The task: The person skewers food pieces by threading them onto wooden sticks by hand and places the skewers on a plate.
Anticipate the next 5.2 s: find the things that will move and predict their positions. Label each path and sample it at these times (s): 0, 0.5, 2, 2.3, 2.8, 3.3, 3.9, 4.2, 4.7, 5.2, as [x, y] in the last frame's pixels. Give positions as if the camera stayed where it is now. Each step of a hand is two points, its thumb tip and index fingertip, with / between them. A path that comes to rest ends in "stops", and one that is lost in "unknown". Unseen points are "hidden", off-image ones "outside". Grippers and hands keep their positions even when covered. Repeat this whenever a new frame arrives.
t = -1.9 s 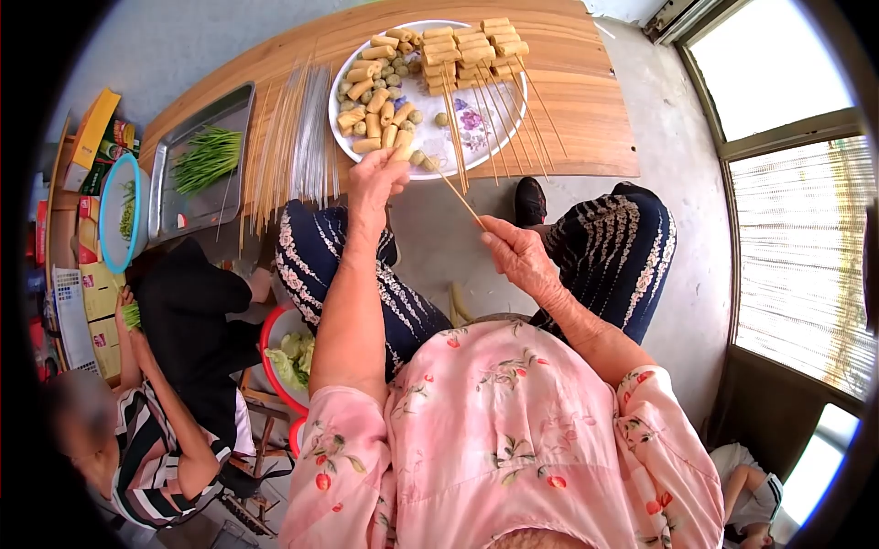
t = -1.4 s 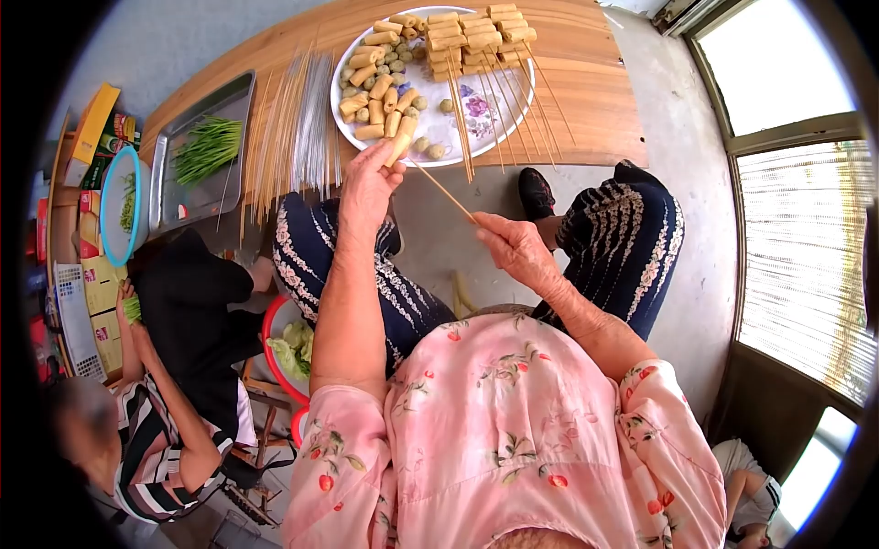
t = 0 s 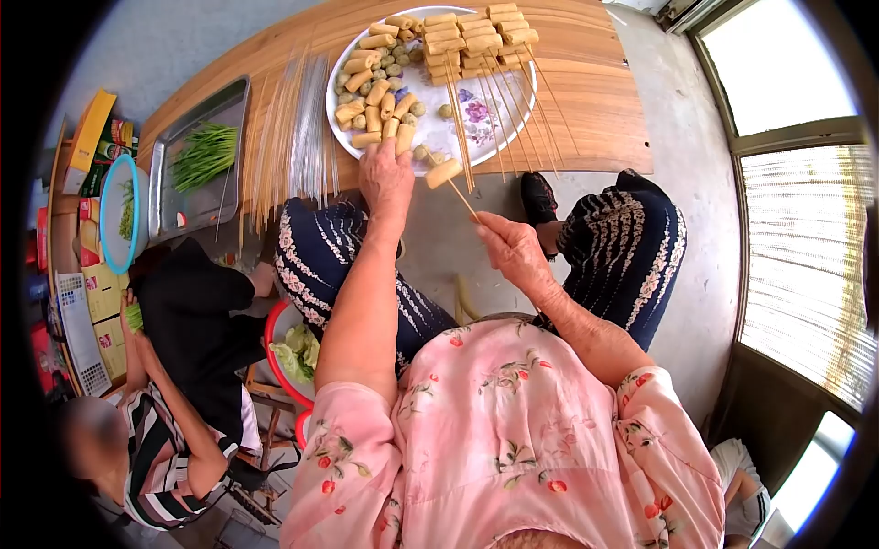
tan food roll: [405, 137] [407, 138] [415, 160] [426, 163] [426, 164] [429, 167] [436, 163] [417, 171] stops
tan food roll: [364, 139] [364, 139] [364, 139] [364, 139] [376, 140] [388, 142] [392, 133] [385, 137] [394, 147] [409, 153]
left hand: [408, 152]/[394, 144] [405, 147]/[396, 143] [406, 159]/[398, 148] [415, 163]/[406, 152] [372, 143]/[365, 126] [381, 153]/[376, 137] [397, 141]/[387, 130] [382, 140]/[380, 136] [385, 142]/[390, 142] [403, 153]/[407, 151]

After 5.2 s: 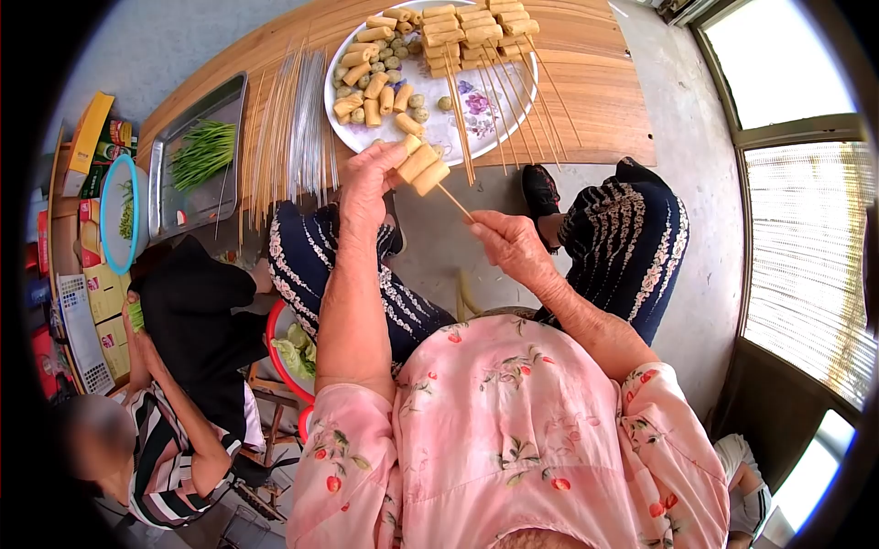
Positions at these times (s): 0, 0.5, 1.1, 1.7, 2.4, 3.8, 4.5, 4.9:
wooden skewer: [445, 191] [448, 188] [459, 185] [450, 186] [451, 186] [439, 187] [516, 77] [533, 51]
tan food roll: [430, 177] [441, 181] [454, 178] [446, 181] [447, 182] [429, 175] [497, 35] [515, 17]
tan food roll: [418, 163] [430, 166] [443, 164] [434, 168] [434, 168] [416, 161] [487, 20] [511, 6]
tan food roll: [408, 147] [420, 151] [432, 151] [421, 155] [422, 154] [403, 149] [479, 8] outside
tan food roll: [408, 125] [408, 125] [410, 132] [399, 129] [412, 143] [394, 135] outside outside
left hand: [402, 146]/[406, 144] [415, 150]/[420, 155] [396, 143]/[401, 118] [389, 126]/[394, 129] [402, 139]/[407, 141] [386, 133]/[395, 131] [377, 124]/[388, 127] [392, 128]/[399, 130]
right hand: [474, 229]/[470, 225] [471, 223]/[467, 219] [481, 221]/[477, 217] [481, 225]/[475, 220] [479, 224]/[473, 221] [467, 235]/[467, 219] [544, 129]/[541, 124] [546, 81]/[546, 83]

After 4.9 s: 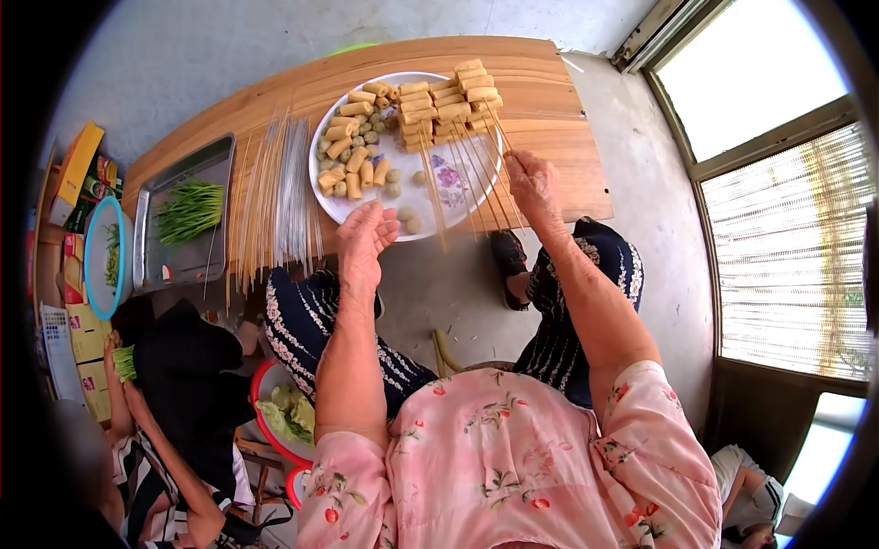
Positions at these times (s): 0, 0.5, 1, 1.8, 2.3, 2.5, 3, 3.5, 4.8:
wooden skewer: hidden hidden hidden hidden [271, 136] [384, 127] [466, 113] [445, 132] [398, 156]
tan food roll: [353, 185] [353, 185] [353, 185] [353, 185] [353, 185] [353, 185] [354, 171] [355, 155] [352, 117]
left hand: [375, 203]/[381, 204] [348, 199]/[353, 195] [259, 240]/[258, 239] [276, 285]/[275, 293] [249, 237]/[247, 229] [317, 209]/[317, 198] [364, 162]/[352, 166] [358, 159]/[352, 154] [339, 107]/[341, 103]
right hand: [509, 156]/[510, 157] [518, 161]/[524, 151] [539, 160]/[538, 155] [524, 160]/[519, 157] [493, 162]/[494, 153] [451, 141]/[445, 142] [493, 56]/[480, 59] [432, 88]/[419, 97] [380, 145]/[376, 135]

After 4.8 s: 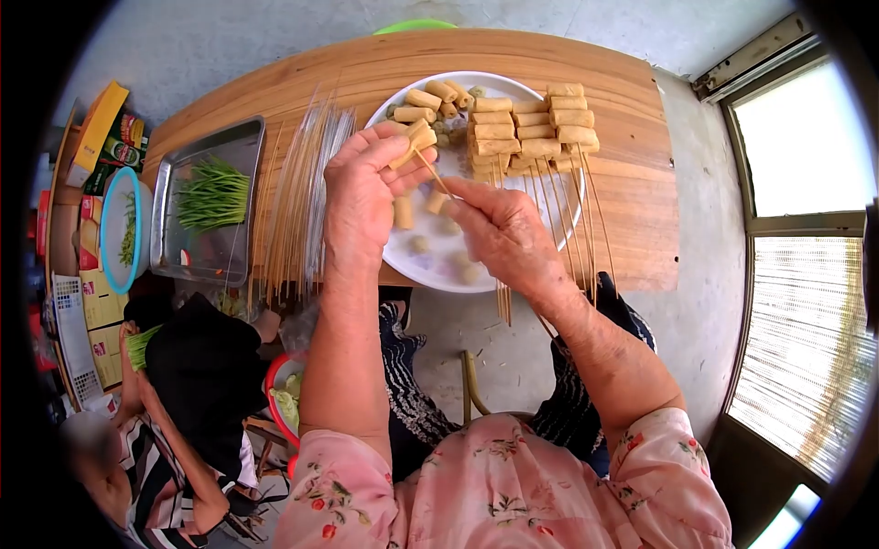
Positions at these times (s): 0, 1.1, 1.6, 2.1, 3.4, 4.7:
wooden skewer: [474, 226] [493, 216] [482, 226] [484, 224] [505, 215] [485, 226]
tan food roll: [413, 145] [450, 148] [434, 164] [438, 161] [469, 155] [446, 178]
tan food roll: hidden [405, 125] [401, 126] [425, 142] [455, 135] [431, 159]
tan food roll: hidden hidden hidden hidden [424, 164] [419, 141]
left hand: [399, 138]/[400, 126] [403, 132]/[399, 130] [383, 118]/[397, 126] [408, 132]/[425, 135] [420, 159]/[424, 150] [399, 139]/[404, 126]
right hand: [452, 210]/[447, 188] [469, 185]/[461, 184] [460, 201]/[451, 192] [461, 199]/[457, 193] [481, 177]/[484, 194] [458, 198]/[462, 210]

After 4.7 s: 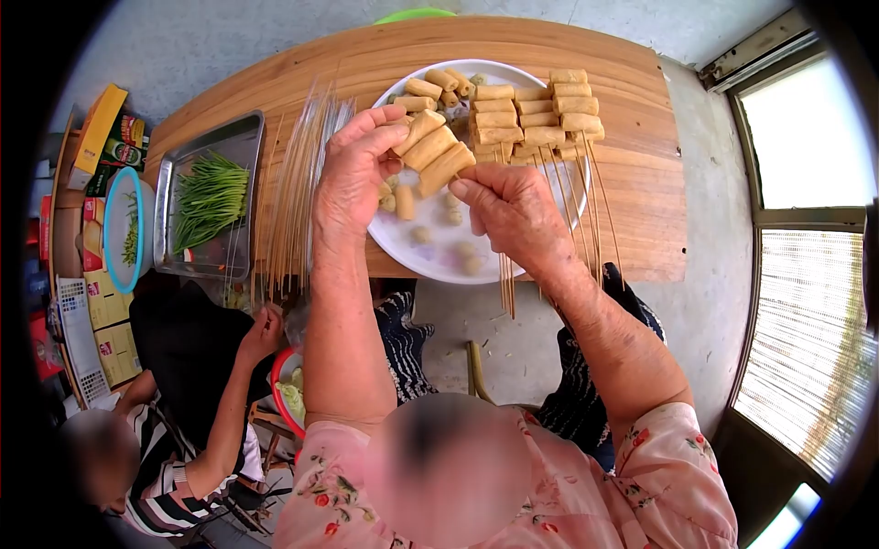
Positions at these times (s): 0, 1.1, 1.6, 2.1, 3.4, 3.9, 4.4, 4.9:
wooden skewer: [488, 217] [506, 204] [499, 202] [487, 214] [521, 180] [547, 165] [557, 166] [557, 166]
tan food roll: [446, 167] [472, 143] [467, 152] [445, 176] [497, 127] [538, 122] stops
tan food roll: [430, 148] [456, 124] [449, 134] [429, 158] [487, 106] [534, 104] stops
tan food roll: [418, 130] [445, 107] [436, 117] [415, 143] [478, 90] [530, 91] stops
tan food roll: hidden [437, 177] [399, 129] [386, 119] [473, 76] [529, 80] stops
left hand: [397, 128]/[403, 116] [438, 187]/[424, 181] [395, 131]/[401, 127] [365, 120]/[374, 117] [381, 109]/[389, 105] [390, 113]/[395, 107] [328, 161]/[329, 157] [288, 224]/[292, 223]
right hand: [458, 189]/[463, 200] [485, 167]/[493, 182] [481, 176]/[485, 186] [462, 197]/[465, 201] [523, 196]/[516, 206] [545, 183]/[536, 182] [549, 178]/[552, 158] [487, 197]/[484, 189]

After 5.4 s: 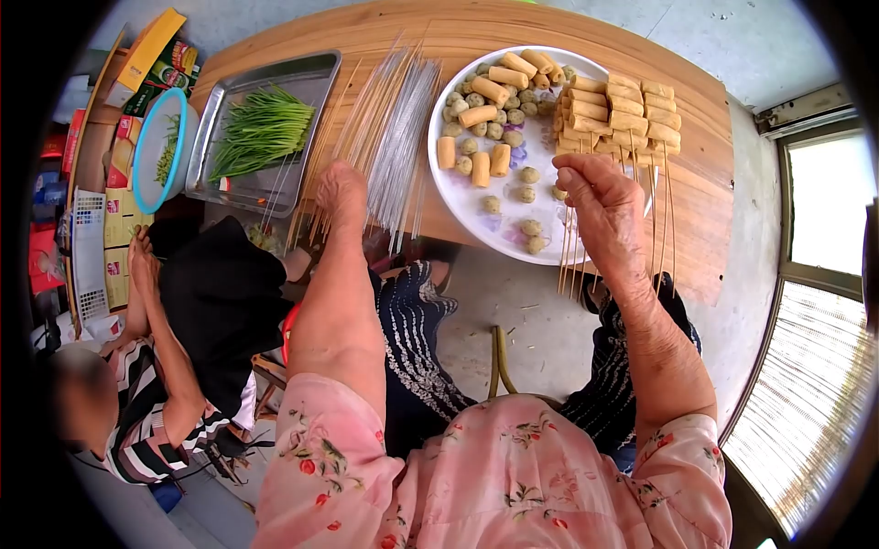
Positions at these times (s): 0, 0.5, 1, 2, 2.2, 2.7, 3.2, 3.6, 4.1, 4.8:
wooden skewer: hidden [424, 62] [622, 148] [595, 169] [584, 166] [590, 169] [595, 177] [597, 181] [597, 176] [598, 164]
tan food roll: [500, 159] [500, 159] [500, 159] [478, 90] [484, 88] [502, 89] [522, 99] [549, 122] [557, 119] [573, 108]
tan food roll: [481, 169] [481, 169] [481, 169] [481, 169] [481, 169] [481, 169] [481, 169] [481, 169] [481, 169] [489, 132]
left hand: [348, 172]/[348, 178] [387, 137]/[385, 144] [505, 150]/[501, 152] [460, 83]/[471, 85] [466, 80]/[477, 83] [483, 82]/[493, 84] [499, 92]/[506, 95] [534, 110]/[534, 113] [516, 132]/[506, 136] [492, 168]/[489, 148]
right hand: [563, 174]/[561, 167] [567, 169]/[559, 164] [642, 131]/[626, 128] [592, 171]/[580, 139] [588, 173]/[574, 139] [588, 172]/[573, 141] [586, 175]/[570, 146] [585, 173]/[571, 142] [584, 163]/[574, 138] [594, 158]/[585, 148]

